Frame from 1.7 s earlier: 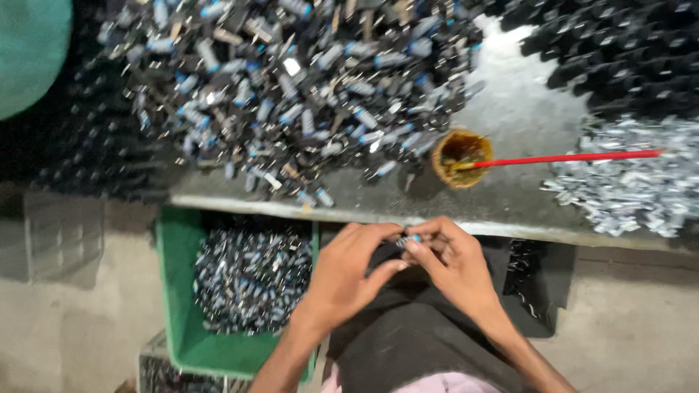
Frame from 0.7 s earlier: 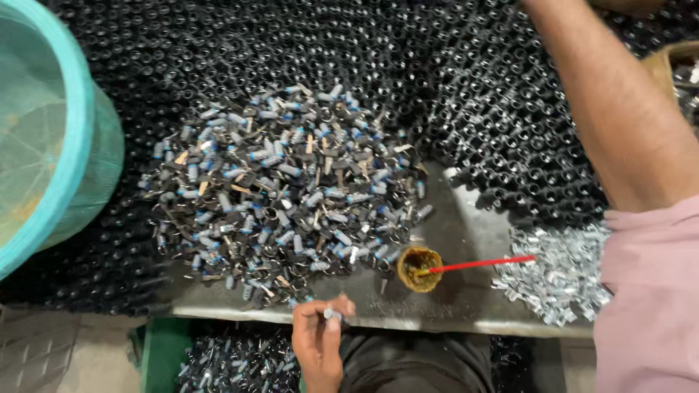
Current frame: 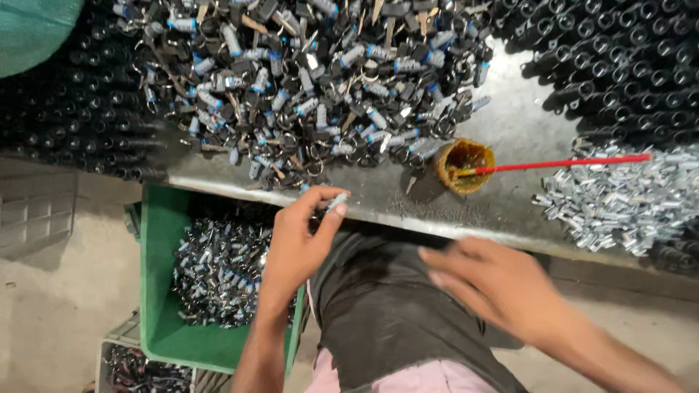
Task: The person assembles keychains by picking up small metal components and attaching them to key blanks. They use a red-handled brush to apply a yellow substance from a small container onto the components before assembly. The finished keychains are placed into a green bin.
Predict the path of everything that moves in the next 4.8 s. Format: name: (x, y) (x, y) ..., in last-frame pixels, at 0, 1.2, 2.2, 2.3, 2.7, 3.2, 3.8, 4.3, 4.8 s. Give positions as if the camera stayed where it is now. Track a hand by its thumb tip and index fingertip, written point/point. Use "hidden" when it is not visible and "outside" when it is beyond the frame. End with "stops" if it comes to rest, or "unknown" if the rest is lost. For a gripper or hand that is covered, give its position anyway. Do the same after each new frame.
red-handled brush: (555, 164) (555, 164) (555, 164) (555, 164) (554, 182) (559, 224) (545, 206) stops
grey and blue lock cylinder with keys: (336, 203) hidden (413, 256) (410, 251) (423, 214) (422, 203) hidden hidden hidden
grey and blue lock cylinder with keys: (332, 191) (332, 191) (332, 191) (332, 191) (332, 191) (332, 191) (332, 191) (340, 179) (371, 233)
left hand: (340, 208)/(341, 193) (204, 255)/(182, 205) (402, 257)/(414, 250) (397, 255)/(405, 243) (405, 221)/(411, 216) (405, 210)/(415, 206) (298, 219)/(302, 206) (335, 187)/(335, 176) (388, 236)/(388, 234)
right hand: (429, 279)/(410, 244) (487, 277)/(497, 274) (431, 265)/(453, 236) (483, 219)/(511, 181) (529, 182)/(538, 169) (542, 209)/(547, 202) (403, 221)/(400, 200) (383, 226)/(384, 209) (403, 247)/(408, 238)

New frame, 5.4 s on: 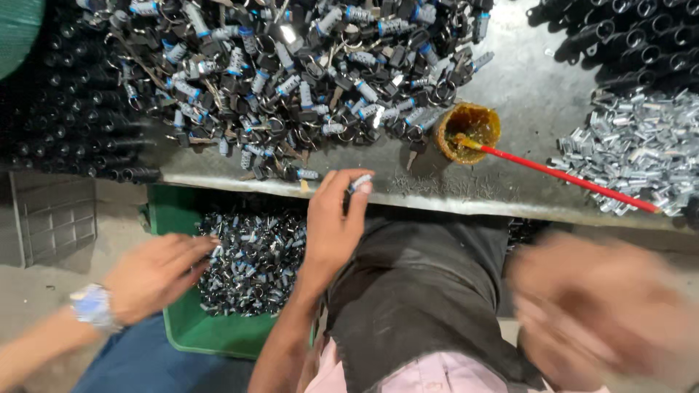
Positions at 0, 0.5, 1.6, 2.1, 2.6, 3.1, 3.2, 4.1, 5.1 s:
red-handled brush: (559, 175) (559, 175) (572, 168) (573, 171) (545, 127) stops
grey and blue lock cylinder with keys: (359, 183) (400, 220) (427, 176) (426, 181) hidden hidden hidden hidden hidden
grey and blue lock cylinder with keys: (308, 174) (308, 174) (308, 174) (308, 174) (308, 174) (313, 180) (316, 173) (400, 214) (408, 219)
left hand: (366, 188)/(366, 176) (391, 228)/(399, 216) (408, 184)/(416, 180) (403, 190)/(416, 182) (193, 150)/(241, 136) (311, 171)/(304, 158) (319, 180)/(314, 168) (389, 223)/(400, 215) (396, 224)/(413, 218)
right hand: (508, 294)/(533, 292) (416, 241)/(426, 232) (560, 160)/(564, 155) (547, 180)/(549, 172) (389, 220)/(382, 190) (376, 215)/(374, 201) (381, 217)/(380, 208) (410, 230)/(415, 221) (422, 233)/(430, 222)

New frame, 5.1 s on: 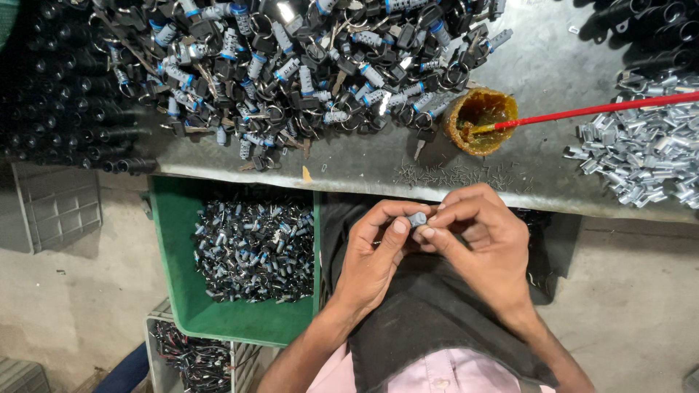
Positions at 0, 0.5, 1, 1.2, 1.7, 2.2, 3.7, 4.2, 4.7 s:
red-handled brush: (585, 111) (593, 120) (597, 174) (599, 188) (600, 117) (600, 117) (600, 117) (600, 117) (598, 147)
grey and blue lock cylinder with keys: (416, 221) (416, 200) (431, 161) (440, 169) hidden hidden hidden hidden hidden
grey and blue lock cylinder with keys: hidden hidden hidden hidden hidden hidden (411, 214) (419, 224) (436, 171)
left hand: (402, 221)/(420, 213) (404, 215)/(405, 202) (411, 168)/(422, 166) (416, 179)/(429, 175) (303, 234)/(295, 227) (422, 123)/(419, 119) (404, 222)/(414, 208) (406, 229)/(418, 212) (420, 180)/(428, 175)
right hand: (431, 230)/(440, 218) (556, 134)/(580, 105) (608, 170)/(607, 165) (586, 179)/(589, 175) (456, 210)/(457, 189) (394, 205)/(399, 190) (425, 228)/(431, 217) (492, 208)/(528, 161) (580, 143)/(588, 135)

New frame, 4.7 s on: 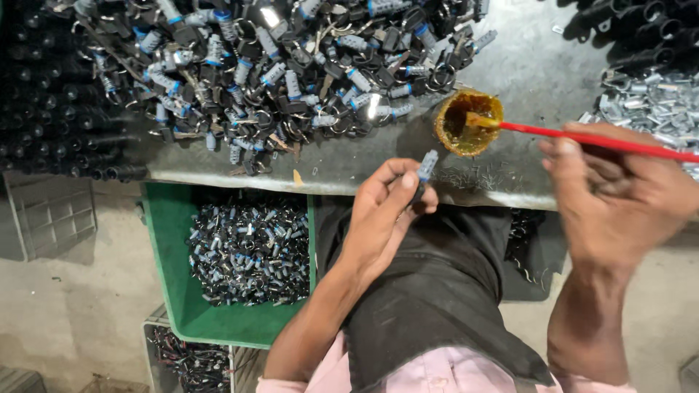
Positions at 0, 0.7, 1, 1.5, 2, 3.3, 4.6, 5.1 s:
grey and blue lock cylinder with keys: (426, 167) (352, 241) hidden hidden hidden hidden hidden hidden
grey and blue lock cylinder with keys: (401, 110) (401, 110) (401, 110) (388, 128) (395, 203) (437, 151) hidden hidden
grey and blue lock cylinder with keys: (324, 121) (324, 121) (324, 121) (324, 121) (324, 121) (324, 121) (291, 164) (391, 206)
left hand: (410, 177)/(419, 171) (347, 233)/(367, 224) (336, 200)/(322, 196) (378, 127)/(374, 122) (386, 214)/(391, 198) (416, 164)/(426, 158) (305, 168)/(301, 152) (384, 217)/(394, 201)
right hand: (567, 135)/(575, 127) (499, 178)/(497, 163) (401, 201)/(400, 177) (380, 203)/(377, 179) (409, 221)/(417, 211) (597, 140)/(597, 136) (396, 201)/(386, 186) (405, 216)/(410, 208)

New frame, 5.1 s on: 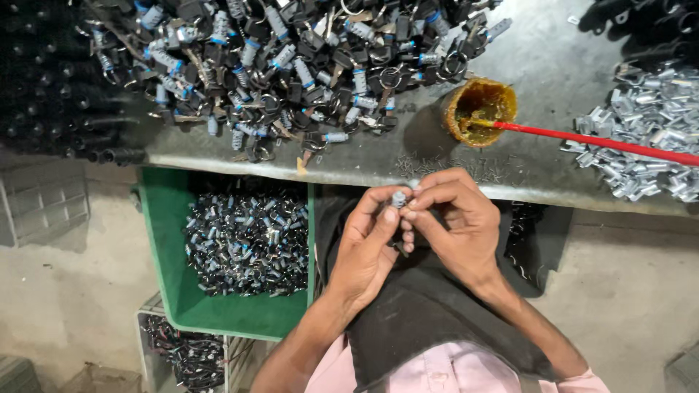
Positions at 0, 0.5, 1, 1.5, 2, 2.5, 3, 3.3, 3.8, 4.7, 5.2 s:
red-handled brush: (585, 140) (585, 140) (600, 141) (595, 169) (576, 156) (576, 156) (576, 156) (576, 156) (576, 156) (596, 176) (587, 147)
grey and blue lock cylinder with keys: (399, 200) (407, 213) (435, 161) (441, 151) hidden hidden hidden hidden hidden hidden hidden
grey and blue lock cylinder with keys: (335, 138) (335, 138) (335, 138) (335, 138) (335, 138) (316, 190) (389, 203) (407, 206) (411, 218) (441, 153) hidden
left hand: (390, 211)/(401, 196) (397, 216)/(416, 201) (417, 172)/(424, 165) (421, 158)/(435, 152) (320, 171)/(313, 154) (310, 182)/(325, 190) (385, 211)/(403, 187) (402, 219)/(408, 202) (395, 227)/(408, 209) (421, 161)/(436, 158) (353, 163)/(347, 146)
right hand: (412, 211)/(417, 203) (422, 225)/(447, 193) (575, 128)/(580, 119) (586, 157)/(581, 155) (423, 209)/(419, 187) (404, 196)/(397, 183) (417, 219)/(425, 210) (418, 217)/(427, 210) (473, 211)/(503, 175) (605, 182)/(620, 177) (463, 202)/(462, 187)

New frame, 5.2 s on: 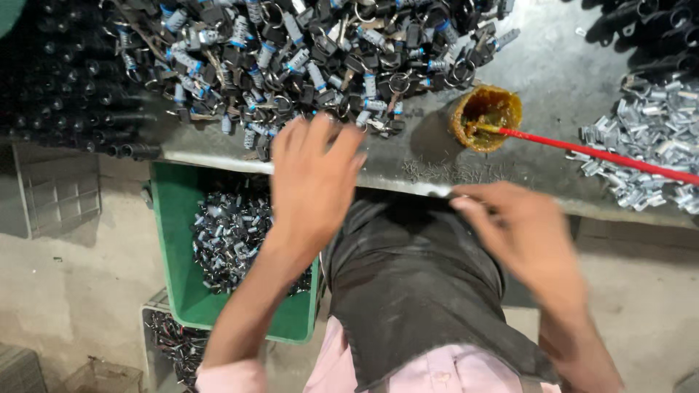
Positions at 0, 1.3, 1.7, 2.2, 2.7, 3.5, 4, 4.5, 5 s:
red-handled brush: (590, 152) (590, 152) (590, 152) (589, 159) (573, 149) stops
grey and blue lock cylinder with keys: hidden (398, 201) (411, 211) (435, 138) hidden hidden hidden hidden hidden
grey and blue lock cylinder with keys: hidden hidden hidden hidden hidden (298, 145) (342, 165) (368, 195) (373, 192)
left hand: (354, 164)/(348, 148) (391, 213)/(398, 201) (397, 217)/(405, 203) (413, 153)/(425, 149) (346, 215)/(334, 206) (290, 145)/(310, 142) (356, 167)/(353, 156) (389, 200)/(386, 198) (374, 199)/(381, 182)
right hand: (461, 203)/(461, 189) (411, 213)/(417, 204) (470, 206)/(500, 165) (589, 149)/(585, 143) (526, 161)/(525, 149) (403, 187)/(411, 158) (381, 199)/(379, 170) (400, 207)/(403, 193) (405, 207)/(409, 200)

